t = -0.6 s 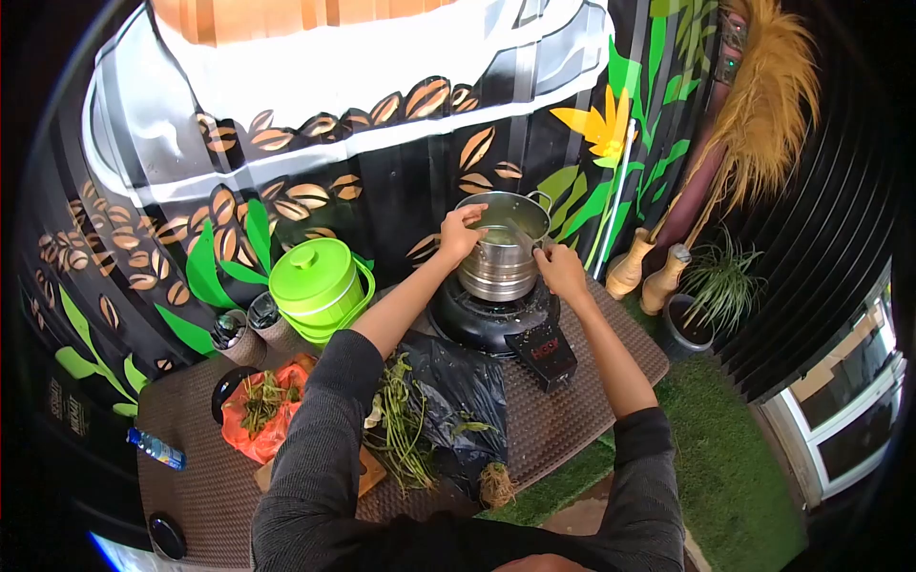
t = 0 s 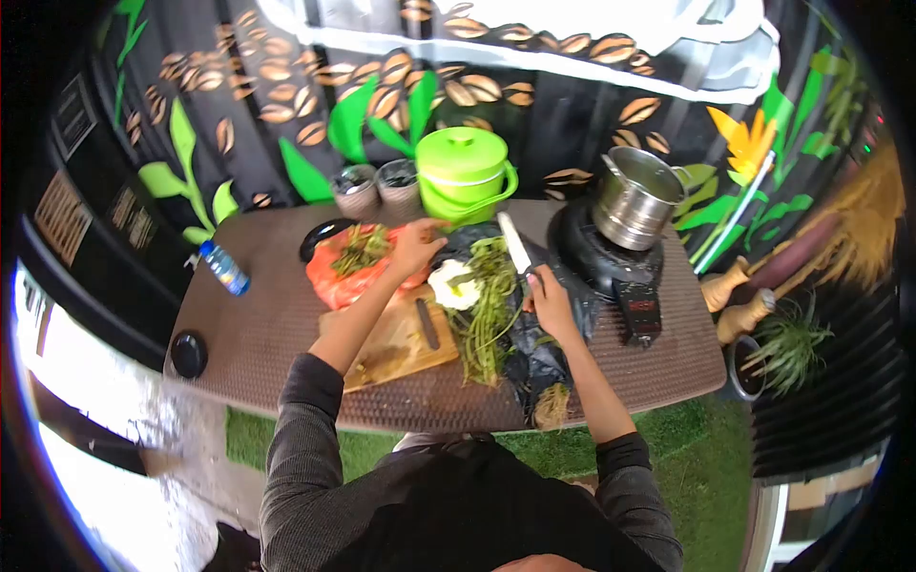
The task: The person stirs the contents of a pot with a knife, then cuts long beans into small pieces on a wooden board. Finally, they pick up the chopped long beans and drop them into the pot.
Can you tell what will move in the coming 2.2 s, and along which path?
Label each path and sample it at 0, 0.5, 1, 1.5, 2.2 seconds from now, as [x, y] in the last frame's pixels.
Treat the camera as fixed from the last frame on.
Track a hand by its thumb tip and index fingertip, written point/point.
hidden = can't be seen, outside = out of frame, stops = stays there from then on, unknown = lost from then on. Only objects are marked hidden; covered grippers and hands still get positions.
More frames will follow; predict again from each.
kitchen knife with black handle: [517, 252] [397, 350] [413, 344] [372, 368] [369, 371]
left hand: [443, 240]/[446, 221] [337, 356]/[339, 346] [352, 355]/[355, 349] [358, 375]/[354, 360] [358, 378]/[350, 368]
right hand: [532, 272]/[530, 275] [418, 355]/[424, 354] [434, 353]/[437, 345] [391, 379]/[394, 369] [388, 379]/[389, 370]

